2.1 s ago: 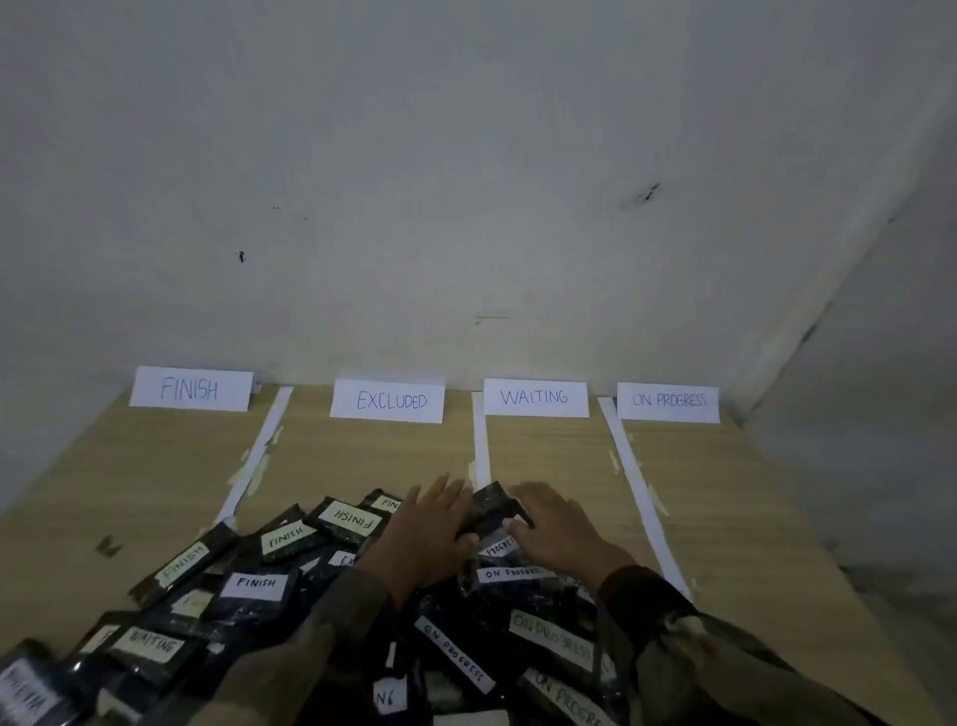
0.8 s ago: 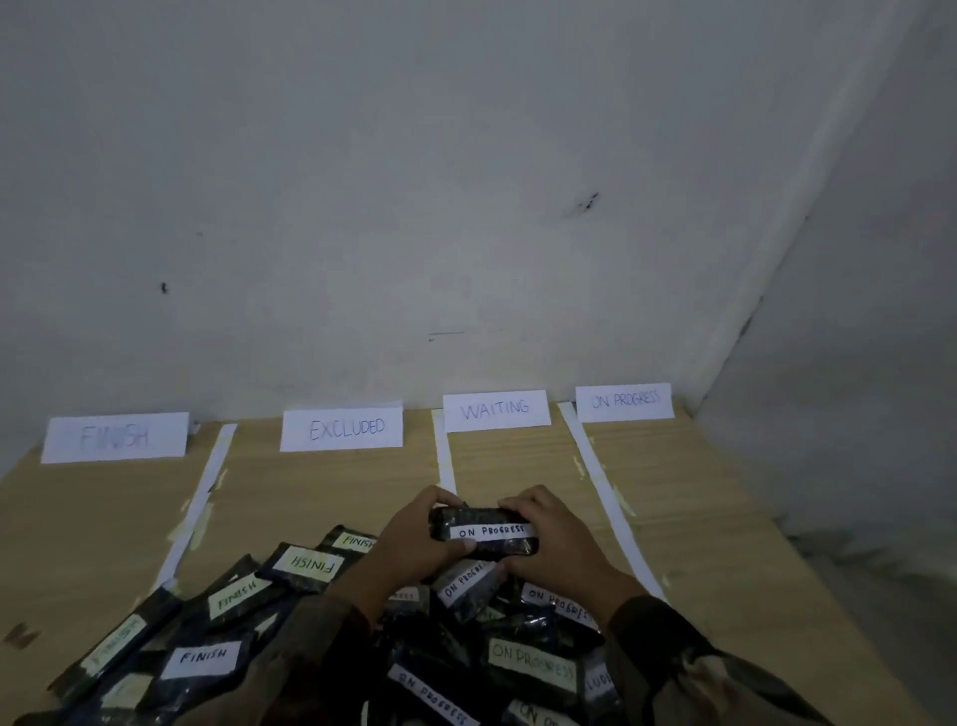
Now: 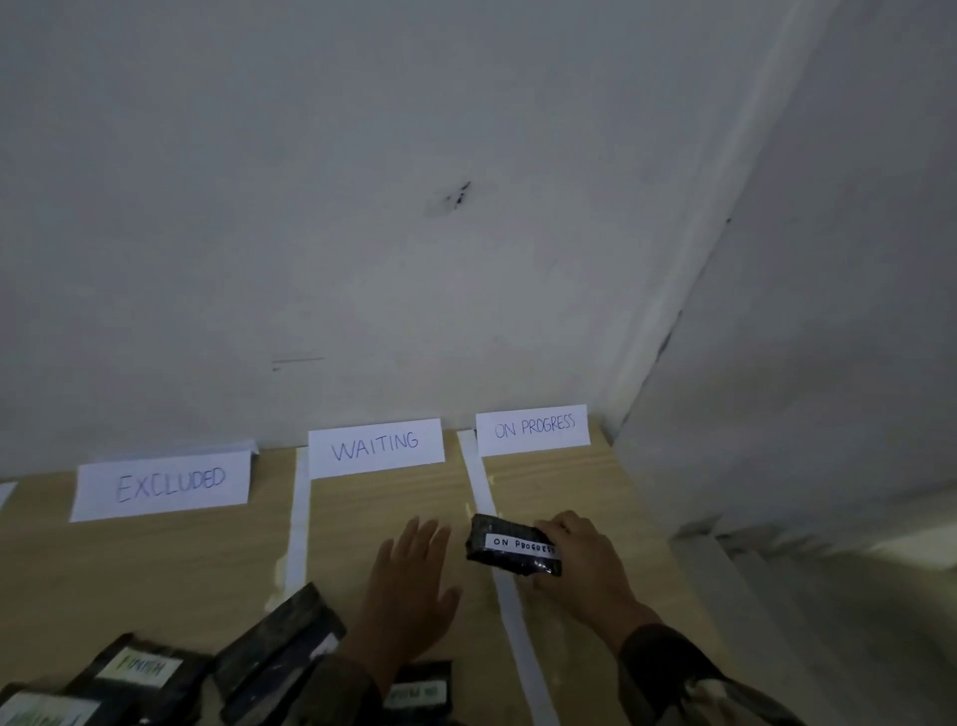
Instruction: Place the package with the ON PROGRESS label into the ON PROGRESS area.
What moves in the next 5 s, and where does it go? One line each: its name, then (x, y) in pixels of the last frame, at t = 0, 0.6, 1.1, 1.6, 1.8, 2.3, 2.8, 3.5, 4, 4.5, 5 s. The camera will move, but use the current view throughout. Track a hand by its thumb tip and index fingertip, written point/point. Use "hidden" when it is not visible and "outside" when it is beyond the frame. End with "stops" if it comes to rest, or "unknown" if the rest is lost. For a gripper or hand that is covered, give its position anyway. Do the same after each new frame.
black ON PROGRESS package, white label: (514, 546) (576, 470) (583, 458) (592, 456) stops
black ON PROGRESS package, white label: outside outside outside outside outside outside (363, 692) (388, 655) (487, 527) (508, 468) (512, 459)
left hand: (459, 604)/(442, 556) (521, 538)/(501, 506) (533, 538)/(514, 500) (504, 561)/(483, 522) (472, 575)/(452, 525) (320, 651)/(311, 587) (340, 721)/(354, 661) (326, 648)/(326, 597) (424, 612)/(415, 547) (462, 537)/(449, 505) (457, 536)/(442, 504)
right hand: (527, 572)/(531, 517) (588, 483)/(593, 447) (603, 468)/(600, 432) (573, 510)/(564, 473) (537, 543)/(529, 503) (393, 664)/(391, 619) outside/(356, 691) (401, 692)/(398, 628) (501, 543)/(499, 501) (523, 477)/(518, 450) (536, 469)/(524, 435)

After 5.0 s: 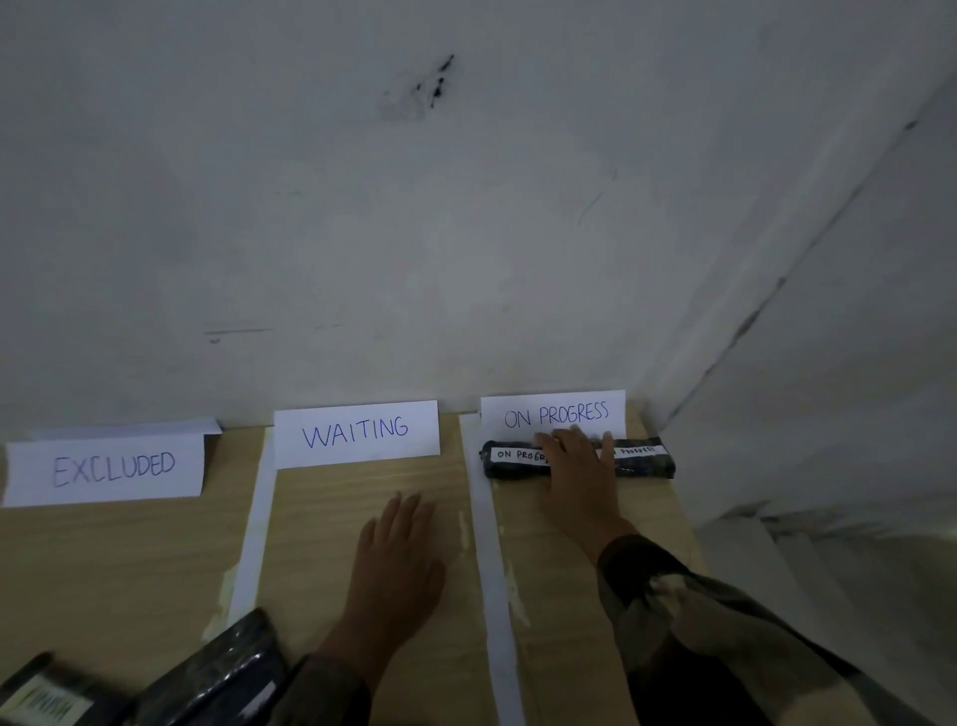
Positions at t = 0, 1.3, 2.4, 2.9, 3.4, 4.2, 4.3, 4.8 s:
slim black ON PROGRESS package, pale green label: hidden outside (479, 623) (606, 540) (625, 506) (634, 496) stops
left hand: (438, 565)/(426, 516) outside (388, 704)/(367, 609) (523, 621)/(510, 542) (562, 587)/(551, 520) (550, 611)/(542, 552) (525, 634)/(515, 572) outside/(438, 694)
right hand: (550, 476)/(539, 431) outside (471, 708)/(491, 625) (628, 581)/(626, 518) (650, 533)/(650, 503) (642, 545)/(639, 522) (620, 572)/(612, 551) outside

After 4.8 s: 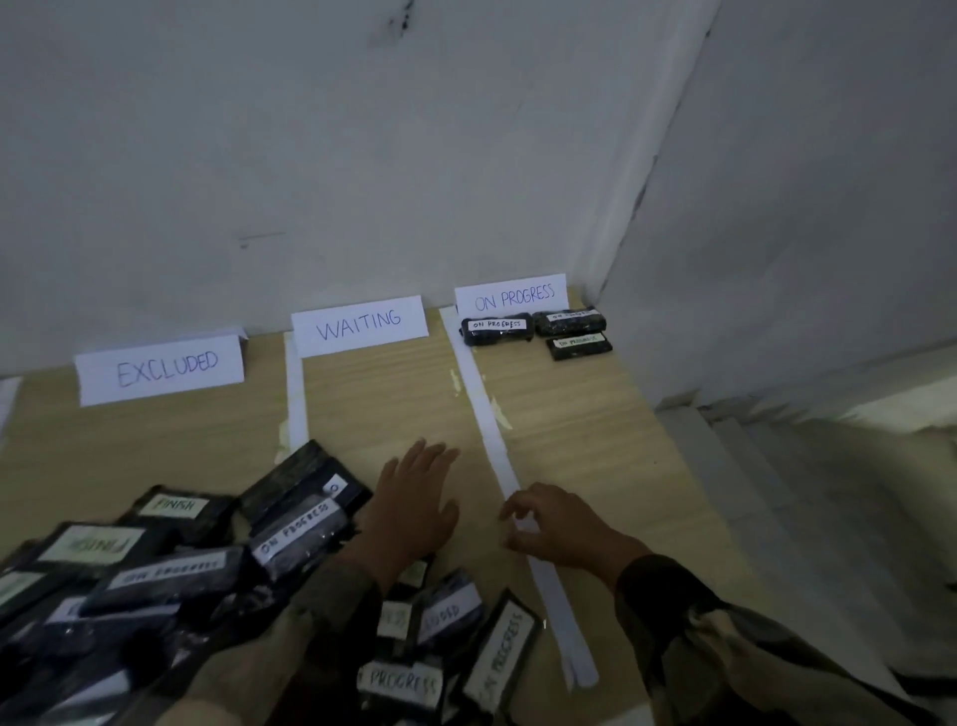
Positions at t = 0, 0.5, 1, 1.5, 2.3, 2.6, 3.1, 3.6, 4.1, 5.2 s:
flat black ON PROGRESS package, pale green label: (501, 653) (502, 672) (509, 570) (474, 500) (508, 375) (507, 361) stops
black ON PROGRESS package, wide pale green label: (389, 618) (389, 618) (389, 618) (389, 618) (389, 618) (389, 618) (389, 618) (389, 618) (389, 618) (416, 522)
left hand: (457, 500)/(455, 451) (441, 573)/(453, 523) (481, 597)/(482, 542) (440, 498)/(448, 473) (460, 469)/(447, 411) (464, 417)/(450, 391) (464, 421)/(451, 391) (418, 457)/(419, 431) (331, 532)/(346, 508) (399, 511)/(399, 501)
right hand: (501, 537)/(500, 516) (513, 624)/(506, 594) (533, 534)/(531, 520) (493, 531)/(491, 461) (521, 390)/(523, 350) (518, 370)/(519, 337) (530, 372)/(524, 354) (462, 447)/(454, 434) (368, 570)/(393, 560) (424, 548)/(416, 487)

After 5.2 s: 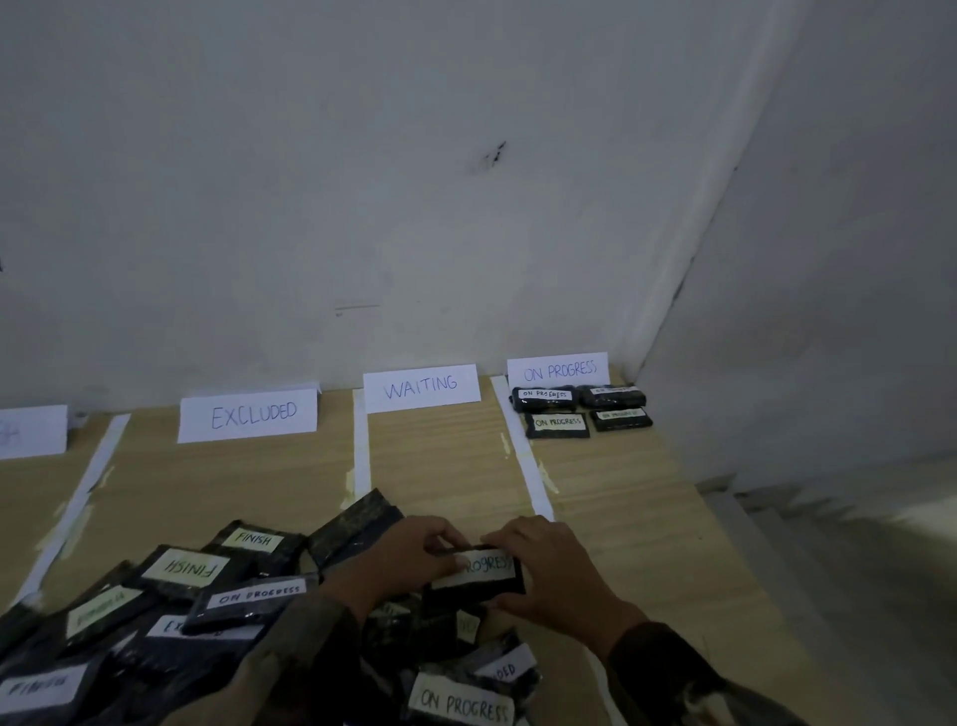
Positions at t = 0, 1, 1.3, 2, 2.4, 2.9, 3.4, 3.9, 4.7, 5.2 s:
black ON PROGRESS package, wide pale green label: (476, 572) (628, 450) (629, 443) stops
black ON PROGRESS package, yellowish label: (453, 627) (453, 627) (453, 627) (453, 627) (453, 627) (441, 600) (451, 515) (453, 511) (555, 453) (558, 450)
left hand: (466, 557)/(466, 547) (582, 504)/(561, 482) (584, 490)/(562, 455) (543, 511)/(525, 480) (450, 522)/(450, 484) (403, 566)/(416, 534) (444, 536)/(450, 492) (450, 517)/(437, 515) (511, 509)/(501, 469) (514, 525)/(499, 482)
right hand: (489, 594)/(481, 536) (641, 458)/(639, 425) (646, 450)/(640, 423) (596, 469)/(588, 451) (499, 533)/(492, 513) (466, 621)/(470, 594) (457, 531)/(448, 497) (448, 540)/(461, 498) (574, 468)/(561, 445) (578, 471)/(568, 450)

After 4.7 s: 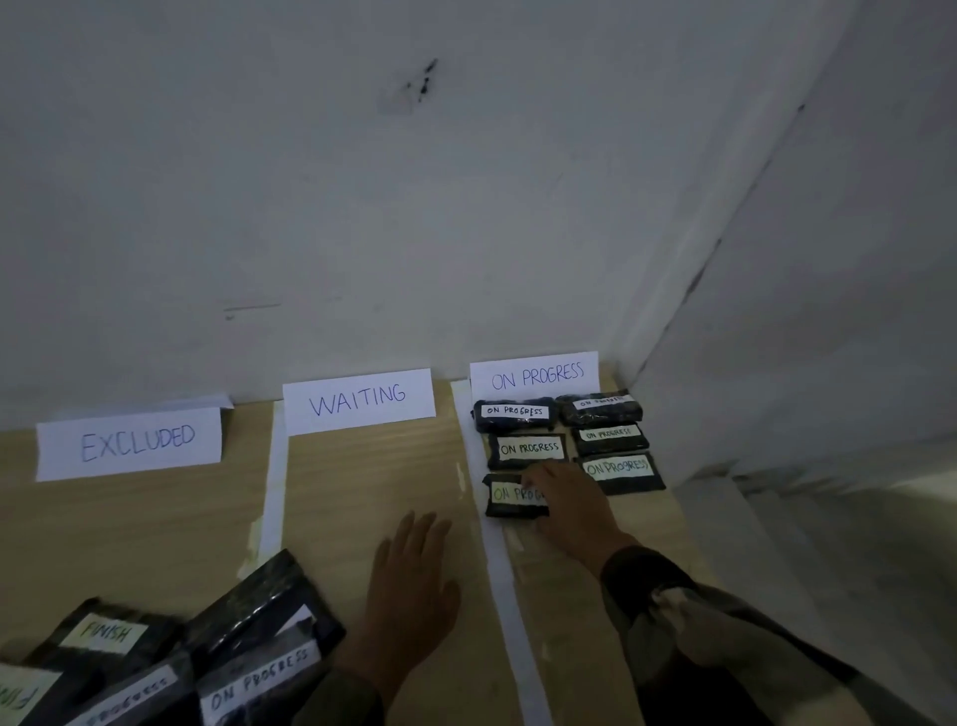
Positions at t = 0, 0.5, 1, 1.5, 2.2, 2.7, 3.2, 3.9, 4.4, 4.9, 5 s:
glossy black ON PROGRESS package, white label: (262, 678) (262, 678) (262, 678) (281, 662) (369, 632) (563, 581) (633, 523) (636, 511) stops
left hand: (454, 582)/(447, 522) (460, 595)/(446, 534) (369, 643)/(367, 574) (235, 705)/(231, 624) (282, 688)/(280, 584) (472, 678)/(463, 590) (585, 636)/(563, 576) (540, 632)/(518, 579) (387, 713)/(395, 654) outside outside
right hand: (542, 518)/(527, 486) (548, 518)/(537, 489) (409, 598)/(411, 568) (290, 706)/(282, 612) (356, 705)/(378, 614) (571, 642)/(583, 563) (650, 549)/(653, 490) (622, 573)/(611, 537) outside outside outside

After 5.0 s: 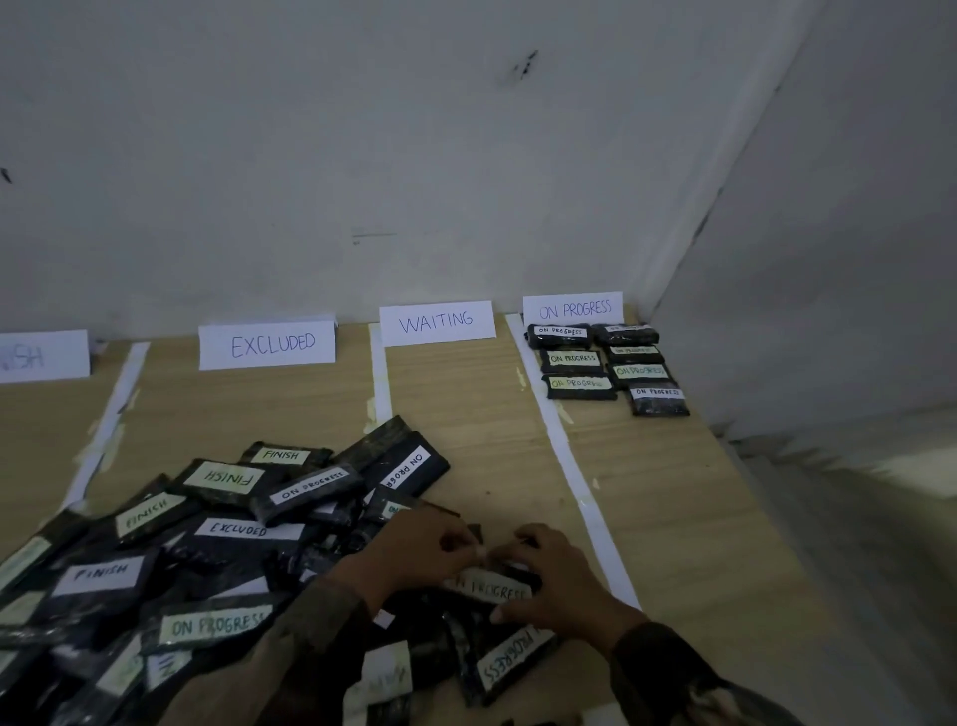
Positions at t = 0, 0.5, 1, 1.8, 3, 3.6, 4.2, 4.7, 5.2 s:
black ON PROGRESS package, pale green label: (487, 587) (482, 538) (562, 475) (589, 413) stops
black ON PROGRESS package, small pale green label: (392, 509) (392, 509) (392, 509) (392, 509) (409, 514) (419, 478) (564, 475) (659, 450) (660, 439)
left hand: (486, 549)/(481, 546) (465, 517)/(460, 523) (516, 467)/(510, 441) (553, 484)/(539, 444) (372, 508)/(391, 480) (401, 474)/(397, 468) (522, 469)/(512, 427) (602, 493)/(597, 447) (610, 483)/(599, 449)
right hand: (488, 617)/(487, 549) (494, 568)/(486, 514) (577, 497)/(571, 462) (603, 450)/(604, 417) (432, 516)/(441, 501) (436, 494)/(428, 447) (588, 509)/(581, 473) (677, 457)/(672, 421) (674, 450)/(671, 429)

